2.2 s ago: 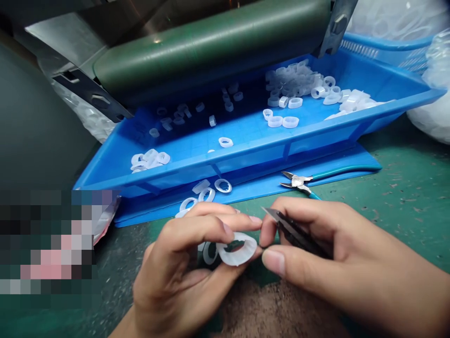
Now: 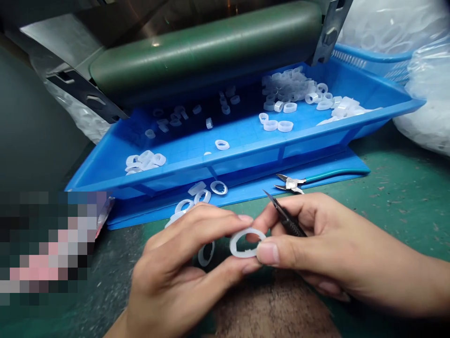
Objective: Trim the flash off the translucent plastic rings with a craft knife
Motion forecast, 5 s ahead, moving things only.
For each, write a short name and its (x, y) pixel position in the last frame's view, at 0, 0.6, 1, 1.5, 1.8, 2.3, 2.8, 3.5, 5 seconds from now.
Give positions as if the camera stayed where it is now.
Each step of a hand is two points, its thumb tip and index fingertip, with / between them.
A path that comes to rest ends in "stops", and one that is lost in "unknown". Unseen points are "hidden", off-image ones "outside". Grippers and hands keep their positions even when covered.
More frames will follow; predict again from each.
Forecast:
black craft knife: (294, 228) (301, 228) (292, 225) (287, 223) (292, 221) (287, 224) (290, 222) (289, 223) (289, 239)
translucent plastic ring: (247, 243) (238, 240) (249, 243) (248, 242) (249, 241) (247, 240) (251, 245) (257, 250) (235, 236)
left hand: (258, 254)/(256, 230) (255, 243)/(244, 240) (255, 255)/(250, 219) (262, 254)/(258, 236) (253, 247)/(259, 234) (251, 247)/(247, 219) (257, 269)/(259, 225) (254, 268)/(258, 236) (240, 249)/(258, 209)
right hand: (242, 270)/(256, 256) (237, 275)/(260, 249) (234, 274)/(262, 255) (238, 256)/(266, 256) (236, 266)/(260, 248) (234, 260)/(267, 256) (237, 260)/(271, 256) (255, 270)/(270, 254) (285, 256)/(273, 253)

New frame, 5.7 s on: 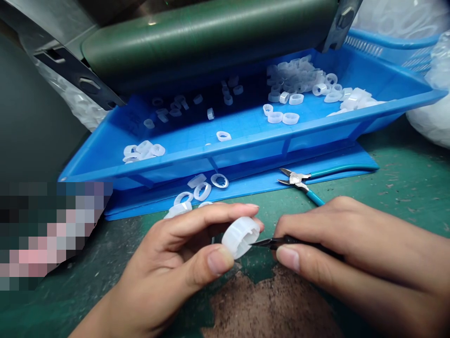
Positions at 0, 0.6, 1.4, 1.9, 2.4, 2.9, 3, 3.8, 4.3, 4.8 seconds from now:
black craft knife: (290, 242) (290, 240) (289, 240) (290, 241) (290, 249) (292, 264) (292, 267) (291, 253) stops
translucent plastic ring: (240, 238) (242, 236) (243, 239) (244, 240) (248, 247) (252, 266) (253, 269) (247, 256) stops
left hand: (242, 249)/(270, 214) (251, 250)/(261, 212) (258, 251)/(265, 215) (256, 250)/(264, 212) (256, 269)/(271, 224) (253, 279)/(273, 239) (258, 286)/(278, 239) (258, 287)/(270, 233) (268, 284)/(282, 217) (257, 283)/(281, 242)
right hand: (275, 275)/(285, 282) (285, 255)/(286, 264) (282, 265)/(300, 300) (294, 258)/(291, 249) (291, 266)/(290, 275) (283, 275)/(289, 296) (284, 278)/(293, 299) (292, 267)/(286, 277) (293, 273)/(287, 275) (282, 270)/(285, 288)

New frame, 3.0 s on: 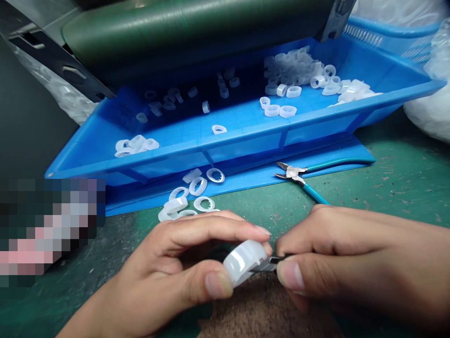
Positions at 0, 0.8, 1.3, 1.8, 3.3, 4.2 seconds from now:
black craft knife: (287, 259) (286, 246) (285, 249) (284, 248) (283, 250) (280, 251)
translucent plastic ring: (245, 262) (240, 250) (241, 251) (242, 251) stops
left hand: (250, 278)/(271, 232) (249, 280)/(264, 226) (260, 277)/(277, 210) (249, 276)/(274, 234) (250, 277)/(274, 234) (248, 279)/(268, 232)
right hand: (278, 270)/(287, 290) (286, 260)/(281, 269) (288, 265)/(282, 268) (277, 262)/(280, 280) (285, 271)/(291, 283) (265, 269)/(290, 299)

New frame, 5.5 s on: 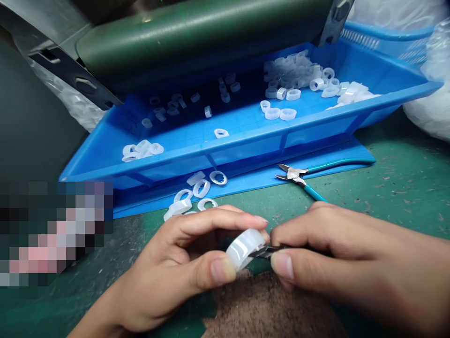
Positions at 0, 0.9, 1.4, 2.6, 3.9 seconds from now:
black craft knife: (283, 249) (316, 243) (308, 274) (319, 214) (301, 212)
translucent plastic ring: (245, 249) (251, 243) (250, 246) (243, 231) (258, 238)
left hand: (253, 278)/(268, 229) (267, 277)/(262, 219) (270, 288)/(261, 226) (261, 260)/(248, 216) (263, 258)/(263, 227)
right hand: (231, 256)/(248, 250) (275, 237)/(272, 264) (291, 243)/(267, 270) (270, 240)/(279, 248) (256, 260)/(297, 259)

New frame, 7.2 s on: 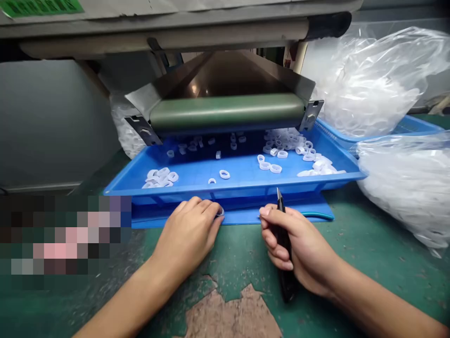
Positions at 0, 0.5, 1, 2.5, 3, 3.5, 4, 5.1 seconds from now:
black craft knife: (284, 246) (265, 234) (266, 230) (257, 246) (258, 246) (255, 246) (255, 248) (261, 255)
translucent plastic ring: (219, 211) (240, 234) (234, 241) (229, 237) (229, 238) (229, 241) (230, 243) (230, 245)
left hand: (222, 216)/(223, 218) (227, 248)/(244, 246) (238, 246)/(236, 240) (238, 258)/(240, 225) (237, 263)/(239, 231) (235, 262)/(239, 231) (234, 265)/(239, 233) (239, 269)/(241, 235)
right hand: (249, 204)/(246, 213) (232, 243)/(238, 247) (228, 257)/(243, 249) (243, 251)/(255, 269) (247, 248)/(256, 274) (223, 241)/(231, 243) (225, 244)/(234, 249) (249, 254)/(274, 286)

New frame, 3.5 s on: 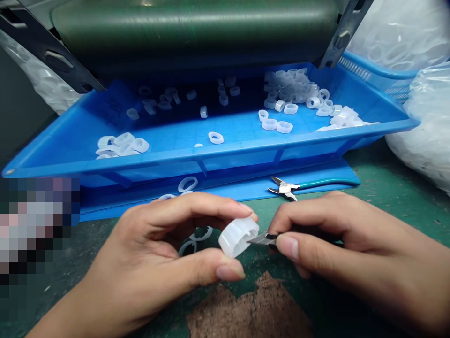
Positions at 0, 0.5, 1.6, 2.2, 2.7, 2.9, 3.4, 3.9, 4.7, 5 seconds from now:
black craft knife: (283, 238) (286, 243) (285, 245) (286, 245) (287, 245) (286, 245) (288, 248) (288, 253) (287, 245) (287, 248)
translucent plastic ring: (239, 237) (240, 241) (243, 247) (242, 248) (242, 249) (243, 249) (244, 253) (247, 258) (243, 253) (242, 252)
left hand: (248, 263)/(253, 217) (249, 269)/(254, 221) (260, 279)/(258, 223) (261, 293)/(259, 230) (259, 301)/(256, 231) (260, 297)/(258, 231) (261, 301)/(260, 237) (260, 297)/(263, 237) (260, 295)/(260, 235) (257, 290)/(261, 236)
right hand: (227, 240)/(239, 235) (232, 245)/(245, 244) (267, 246)/(311, 287) (269, 246)/(280, 277) (225, 236)/(241, 242) (253, 252)/(263, 259) (221, 240)/(239, 246) (215, 250)/(240, 259) (276, 250)/(274, 269) (247, 243)/(256, 250)

